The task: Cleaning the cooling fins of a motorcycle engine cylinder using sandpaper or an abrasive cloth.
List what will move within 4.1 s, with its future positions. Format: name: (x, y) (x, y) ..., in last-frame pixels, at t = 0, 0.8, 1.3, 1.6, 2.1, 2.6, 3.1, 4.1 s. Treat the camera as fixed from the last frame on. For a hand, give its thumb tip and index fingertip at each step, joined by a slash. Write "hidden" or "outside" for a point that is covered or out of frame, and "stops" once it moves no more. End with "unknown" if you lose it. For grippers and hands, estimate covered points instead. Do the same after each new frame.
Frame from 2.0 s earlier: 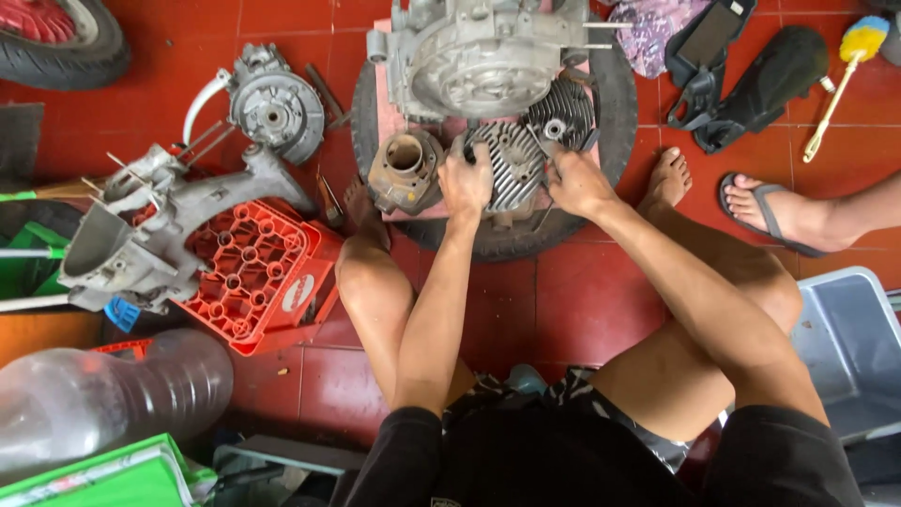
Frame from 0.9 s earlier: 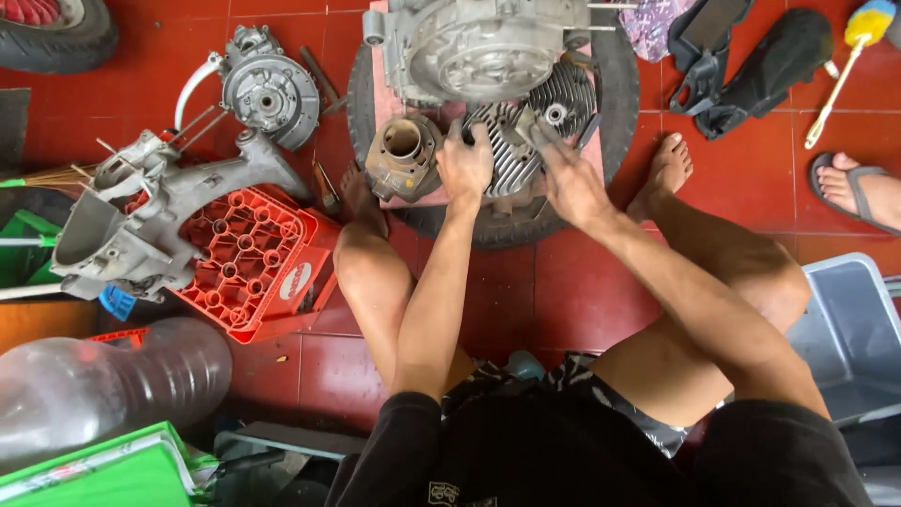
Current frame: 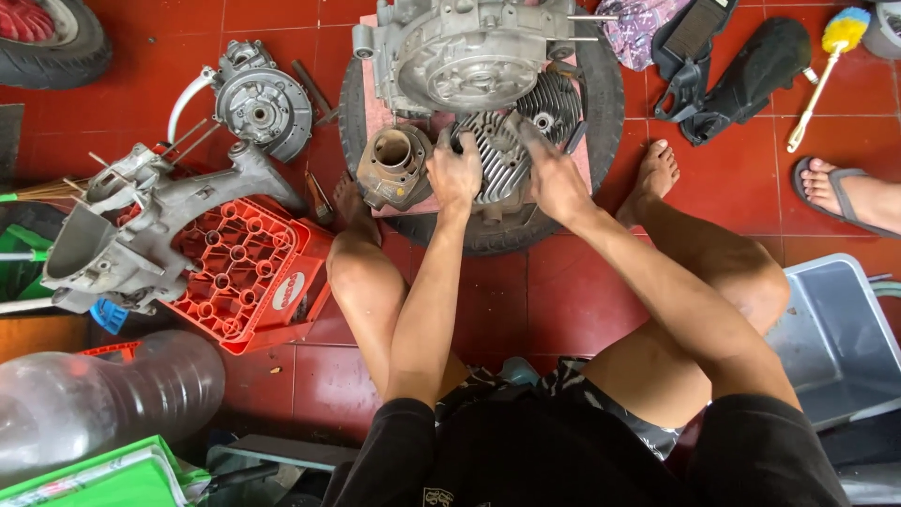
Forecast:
small piece of grey sandpaper: (508, 131) (515, 134) (541, 131) (534, 134) (512, 143) (517, 143) (522, 139) (531, 142)
left hand: (465, 134)/(456, 132) (469, 135)/(459, 134) (475, 139)/(461, 134) (474, 138)/(462, 134) (477, 137)/(468, 135) (479, 135)/(470, 137) (484, 134)/(474, 140) (480, 132)/(469, 133)
right hand: (537, 170)/(517, 127) (532, 159)/(517, 143) (556, 148)/(550, 140) (545, 148)/(539, 145) (536, 151)/(523, 149) (537, 147)/(521, 146) (545, 148)/(534, 134) (555, 154)/(531, 147)

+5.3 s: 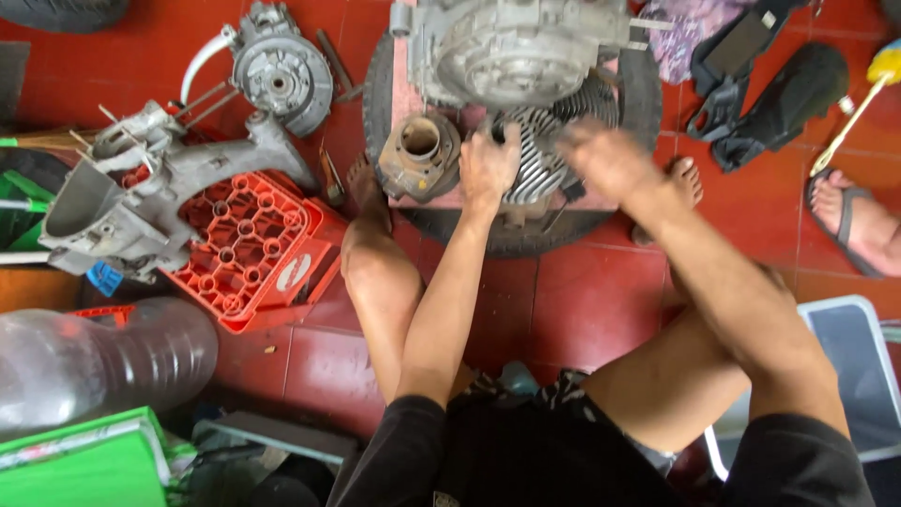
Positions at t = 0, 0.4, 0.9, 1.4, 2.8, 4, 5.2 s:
small piece of grey sandpaper: (552, 142) (567, 140) (564, 143) (588, 132) (566, 136) (550, 147) (570, 150)
right hand: (569, 159)/(564, 147) (576, 162)/(565, 149) (574, 153)/(565, 147) (596, 144)/(582, 137) (572, 157)/(566, 143) (563, 163)/(555, 153) (573, 177)/(563, 143)

